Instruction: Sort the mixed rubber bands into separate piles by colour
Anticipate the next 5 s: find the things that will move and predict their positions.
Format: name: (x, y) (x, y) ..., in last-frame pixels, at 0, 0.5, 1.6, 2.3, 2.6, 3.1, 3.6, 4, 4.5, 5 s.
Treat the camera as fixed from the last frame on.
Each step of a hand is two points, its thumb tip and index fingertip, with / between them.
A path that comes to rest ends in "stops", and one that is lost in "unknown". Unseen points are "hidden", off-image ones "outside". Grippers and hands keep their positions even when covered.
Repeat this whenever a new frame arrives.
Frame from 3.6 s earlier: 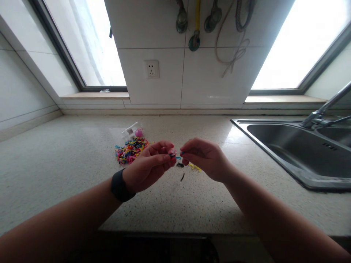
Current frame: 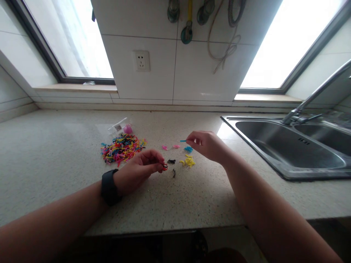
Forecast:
black rubber band: (165, 165) (165, 166) (168, 159) (178, 145) (171, 160) hidden hidden hidden hidden hidden
red rubber bands: (165, 168) (165, 169) (166, 164) (156, 156) (156, 155) (155, 152) (152, 154) (154, 161) (156, 162) hidden
black rubber band: (174, 173) (174, 173) (174, 173) (174, 173) (174, 173) (174, 173) (174, 173) (174, 173) (173, 173) (186, 138)
left hand: (164, 167)/(163, 162) (164, 168)/(163, 162) (165, 165)/(163, 158) (155, 155)/(152, 149) (156, 155)/(153, 150) (153, 152)/(151, 146) (151, 156)/(151, 151) (149, 160)/(155, 157) (148, 165)/(159, 160) (152, 164)/(157, 161)
right hand: (188, 142)/(188, 144) (193, 147)/(193, 148) (171, 159)/(172, 159) (182, 146)/(182, 147) (176, 160)/(176, 161) (182, 150)/(183, 152) (183, 149)/(184, 152) (178, 163)/(175, 164) (177, 172)/(173, 175) (188, 139)/(187, 139)

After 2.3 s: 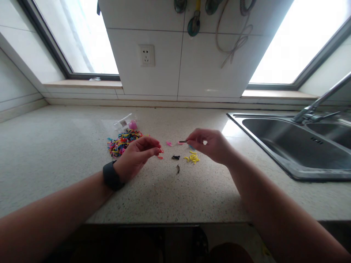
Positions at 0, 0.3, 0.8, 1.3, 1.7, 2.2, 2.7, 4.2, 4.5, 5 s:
black rubber band: (183, 142) (176, 157) hidden hidden hidden hidden hidden hidden hidden hidden
black rubber band: (178, 169) (178, 169) (178, 169) (178, 169) (178, 169) (178, 169) (192, 135) (175, 163) stops
pile of yellow rubber bands: (192, 158) (192, 158) (192, 158) (192, 158) (192, 158) (192, 158) (192, 158) (192, 158) (194, 158) (203, 160)
left hand: (160, 151)/(157, 145) (161, 151)/(158, 146) (159, 147)/(156, 142) (157, 151)/(156, 147) (154, 156)/(160, 153) (153, 161)/(164, 156) (157, 160)/(162, 157) (155, 155)/(157, 157) stops
right hand: (188, 143)/(188, 143) (181, 157)/(180, 158) (187, 147)/(188, 149) (188, 146)/(189, 149) (183, 160)/(180, 160) (182, 169)/(177, 171) (194, 136)/(193, 135) (198, 156)/(191, 149) (193, 165)/(183, 157) (202, 166)/(197, 168)

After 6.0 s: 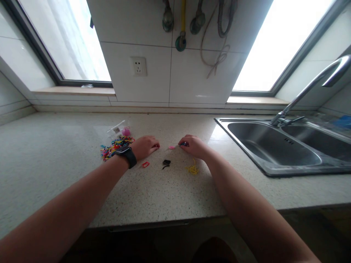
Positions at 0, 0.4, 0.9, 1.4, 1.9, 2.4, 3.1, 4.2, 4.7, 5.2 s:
small clump of magenta rubber bands: (156, 149) (156, 149) (156, 149) (156, 149) (156, 149) (156, 149) (156, 149) (148, 147) (158, 148) (161, 147)
left hand: (158, 148)/(159, 149) (158, 147)/(159, 144) (172, 145)/(171, 145) (145, 150)/(146, 145) (132, 143)/(134, 143) (127, 150)/(130, 146) (119, 140)/(121, 139) (152, 147)/(150, 147) (161, 148)/(162, 148) (161, 147)/(162, 144)
right hand: (182, 146)/(178, 146) (182, 147)/(177, 141) (183, 148)/(178, 146) (182, 145)/(179, 142) (186, 140)/(183, 139) (189, 137)/(187, 138) (188, 140)/(186, 141) (181, 143)/(178, 140) (176, 150)/(171, 146) (177, 149)/(169, 143)

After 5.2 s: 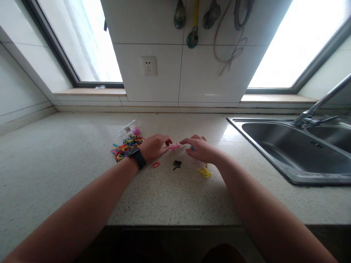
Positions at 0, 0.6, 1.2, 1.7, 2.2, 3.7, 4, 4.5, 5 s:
left hand: (171, 148)/(172, 145) (172, 149)/(167, 150) (172, 155)/(174, 153) (171, 154)/(173, 153) (168, 151)/(174, 148) (144, 149)/(146, 146) (142, 147)/(144, 147) (143, 140)/(142, 140) (170, 144)/(168, 143)
right hand: (188, 150)/(179, 144) (186, 154)/(175, 148) (190, 148)/(182, 145) (184, 155)/(175, 148) (188, 149)/(179, 146) (199, 139)/(196, 139) (197, 140)/(195, 141) (196, 141)/(193, 142) (190, 141)/(188, 141)

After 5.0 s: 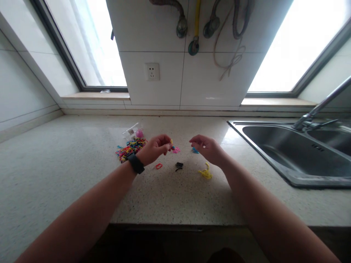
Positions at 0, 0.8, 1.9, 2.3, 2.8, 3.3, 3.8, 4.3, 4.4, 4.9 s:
blue rubber band: (173, 148) (185, 141) (201, 133) (196, 141) hidden hidden hidden hidden hidden hidden
yellow rubber band: (172, 142) (174, 138) (173, 139) (173, 140) (176, 142) (197, 156) hidden hidden hidden hidden
left hand: (172, 146)/(170, 146) (175, 142)/(174, 142) (173, 143)/(171, 143) (173, 143)/(171, 143) (178, 145)/(175, 145) (197, 159)/(195, 160) (203, 170)/(202, 172) (200, 177)/(197, 172) (201, 176)/(197, 173) (201, 171)/(196, 168)
right hand: (192, 144)/(189, 143) (189, 143)/(190, 143) (204, 135)/(204, 136) (199, 142)/(199, 143) (199, 143)/(199, 146) (200, 140)/(199, 142) (204, 148)/(205, 152) (211, 172)/(205, 164) (213, 175)/(205, 165) (209, 176)/(201, 168)

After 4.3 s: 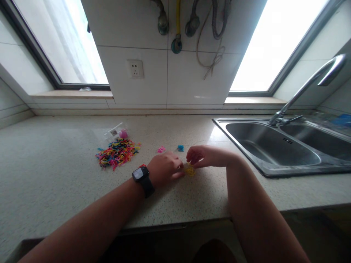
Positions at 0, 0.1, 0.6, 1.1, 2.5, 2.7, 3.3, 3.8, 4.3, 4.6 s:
pile of yellow rubber bands: (190, 170) (190, 171) (189, 168) (185, 169) (182, 168) stops
small bunch of mixed rubber bands: hidden hidden hidden hidden hidden hidden (133, 131) (161, 144) stops
left hand: (184, 175)/(181, 170) (184, 174)/(181, 171) (185, 169)/(180, 166) (170, 149)/(169, 149) (126, 145)/(130, 142) unknown
right hand: (193, 169)/(188, 162) (195, 172)/(188, 163) (193, 173)/(185, 165) (191, 178)/(182, 162) (185, 145)/(185, 147) (185, 145)/(185, 147) (180, 144)/(180, 146) (170, 145)/(170, 145) (163, 151)/(165, 143) (165, 148)/(165, 146)

